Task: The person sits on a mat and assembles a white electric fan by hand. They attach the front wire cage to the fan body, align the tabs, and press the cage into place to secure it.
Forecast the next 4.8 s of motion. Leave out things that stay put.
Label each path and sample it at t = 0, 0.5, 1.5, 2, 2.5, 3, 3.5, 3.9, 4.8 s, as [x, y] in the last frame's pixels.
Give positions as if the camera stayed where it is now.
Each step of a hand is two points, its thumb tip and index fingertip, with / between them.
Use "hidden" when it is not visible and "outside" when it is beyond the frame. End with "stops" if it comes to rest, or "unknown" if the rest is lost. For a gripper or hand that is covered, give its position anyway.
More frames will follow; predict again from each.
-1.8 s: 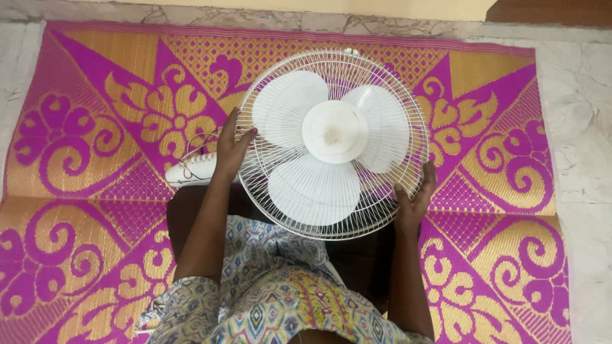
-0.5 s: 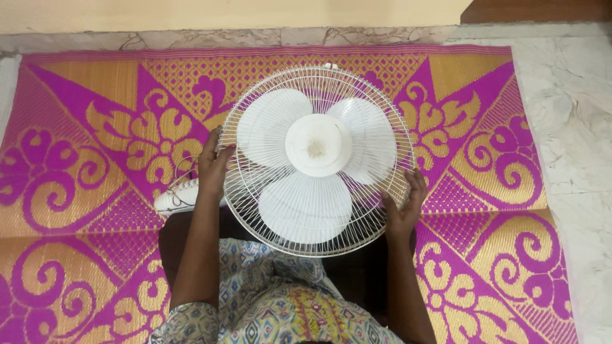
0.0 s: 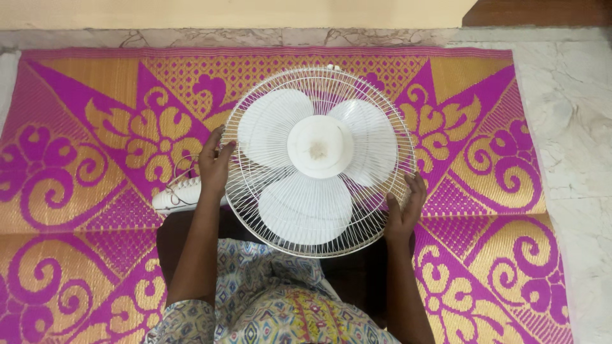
left hand: [234, 144]/[224, 126] [239, 141]/[227, 126] [244, 136]/[225, 128] [241, 134]/[234, 129] [239, 134]/[232, 130] [239, 137]/[229, 136] [255, 193]/[236, 175] [266, 207]/[239, 188] [265, 189]/[245, 176]
right hand: [389, 192]/[406, 175] [394, 195]/[409, 177] [397, 190]/[411, 173] [394, 185]/[408, 171] [394, 185]/[405, 176] [393, 185]/[406, 174] [395, 184]/[408, 174] [397, 185]/[409, 175] [294, 239]/[312, 200]

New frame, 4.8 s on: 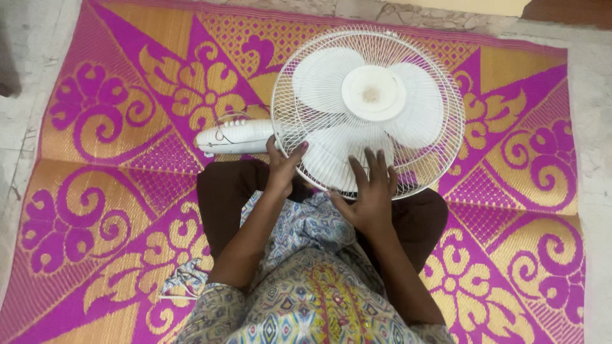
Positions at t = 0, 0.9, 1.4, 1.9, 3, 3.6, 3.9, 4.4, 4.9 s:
white electric fan with wire cage: [363, 110] [339, 102] [339, 109] [343, 110] [362, 108] stops
left hand: [303, 148]/[282, 135] [304, 177]/[289, 160] [298, 180]/[295, 162] [298, 180]/[298, 161] [296, 169]/[297, 171] [304, 170]/[305, 170] [304, 172]/[303, 171] [307, 176]/[304, 175] [305, 179]/[299, 174]
right hand: [331, 194]/[353, 158] [324, 180]/[318, 137] [301, 169]/[317, 128] [309, 170]/[326, 131] [300, 161]/[333, 142] [308, 161]/[333, 138] [307, 161]/[334, 141] [309, 164]/[334, 144] [305, 176]/[331, 141]

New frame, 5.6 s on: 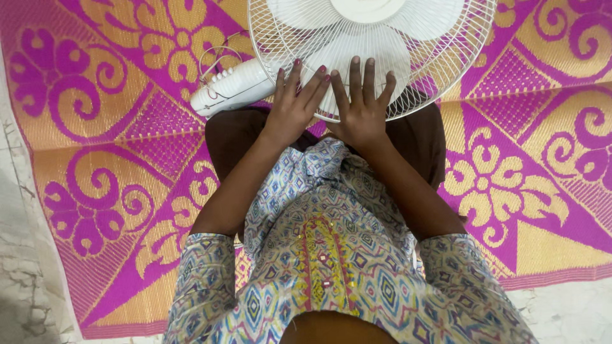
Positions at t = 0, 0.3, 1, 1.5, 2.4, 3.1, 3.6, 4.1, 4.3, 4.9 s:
white electric fan with wire cage: [365, 25] [364, 29] [362, 28] [373, 21] [387, 18] [378, 16] [374, 33] [374, 19] [374, 17] [367, 29]
left hand: [315, 100]/[326, 78] [313, 98]/[324, 79] [311, 98]/[327, 77] [342, 123]/[345, 70] [368, 107]/[366, 70] [369, 123]/[361, 94] [416, 124]/[409, 117] [479, 81]/[477, 63] [481, 82]/[479, 61] [482, 88]/[480, 85]
right hand: [316, 117]/[336, 70] [321, 120]/[335, 73] [349, 125]/[358, 88] [373, 110]/[391, 71] [389, 104]/[392, 72] [424, 89]/[462, 73] [414, 98]/[452, 80] [415, 106]/[455, 85] [416, 106]/[452, 87] [426, 112]/[457, 95]

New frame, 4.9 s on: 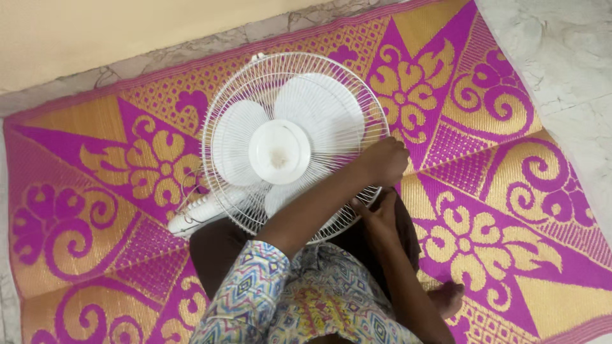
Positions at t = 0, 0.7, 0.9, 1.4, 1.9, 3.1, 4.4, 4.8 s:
white electric fan with wire cage: [290, 151] [290, 157] [289, 157] [284, 154] [285, 153] [281, 154] [280, 153] [276, 158]
left hand: [393, 171]/[392, 168] [393, 171]/[388, 173] [394, 167]/[384, 170] [386, 177]/[378, 166] [381, 165]/[376, 164] [386, 149]/[369, 144] [390, 154]/[378, 151] [363, 131]/[359, 119]
right hand: [353, 201]/[375, 181] [354, 207]/[371, 196] [352, 207]/[370, 194] [341, 203]/[364, 190] [338, 203]/[363, 187] [344, 201]/[364, 188] [347, 193]/[360, 181] [345, 195]/[370, 167]

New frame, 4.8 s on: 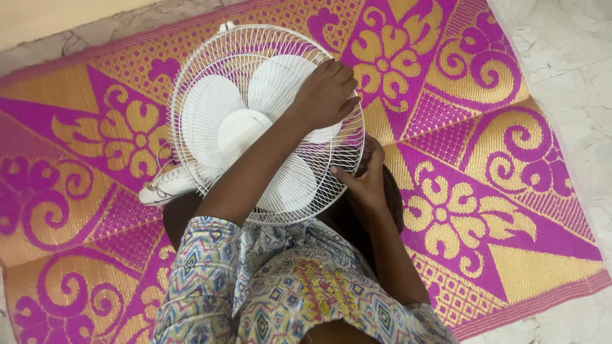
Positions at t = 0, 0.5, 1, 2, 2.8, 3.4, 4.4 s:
white electric fan with wire cage: [261, 129] [253, 138] [251, 135] [266, 143] [256, 141] [253, 142] [260, 146]
left hand: [356, 100]/[351, 87] [344, 112]/[344, 102] [343, 112]/[348, 98] [172, 146]/[168, 140] [182, 139]/[156, 136] [212, 104]/[188, 86] [302, 37]/[294, 47]
right hand: [334, 169]/[361, 140] [360, 117]/[353, 124] [351, 106]/[344, 114] [363, 91]/[349, 103] [343, 82]/[340, 108] [341, 88]/[341, 95] [305, 86]/[335, 85]

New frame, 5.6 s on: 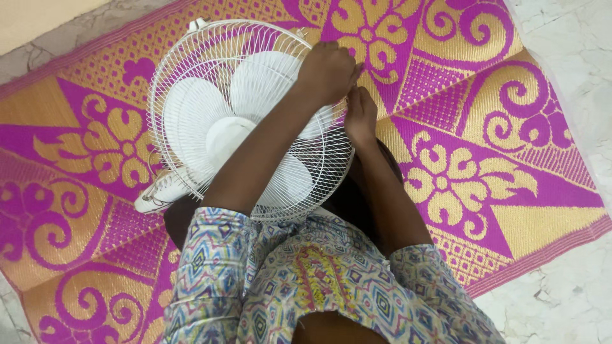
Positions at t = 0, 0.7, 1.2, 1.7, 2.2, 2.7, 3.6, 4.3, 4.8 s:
white electric fan with wire cage: [247, 126] [247, 126] [251, 131] [255, 136] [251, 135] [244, 141] [248, 135] [245, 133] [249, 148]
left hand: [361, 66]/[340, 73] [358, 69]/[347, 76] [328, 89]/[319, 62] [260, 147]/[236, 121] [250, 141]/[227, 117] [242, 142]/[219, 119] [237, 135]/[216, 114] [231, 144]/[212, 120] [320, 167]/[291, 139]
right hand: [355, 86]/[348, 103] [358, 90]/[350, 102] [320, 119]/[344, 100] [308, 97]/[330, 94] [308, 82]/[332, 90] [290, 78]/[319, 73] [283, 72]/[310, 43] [323, 70]/[322, 71] [314, 110]/[318, 82]

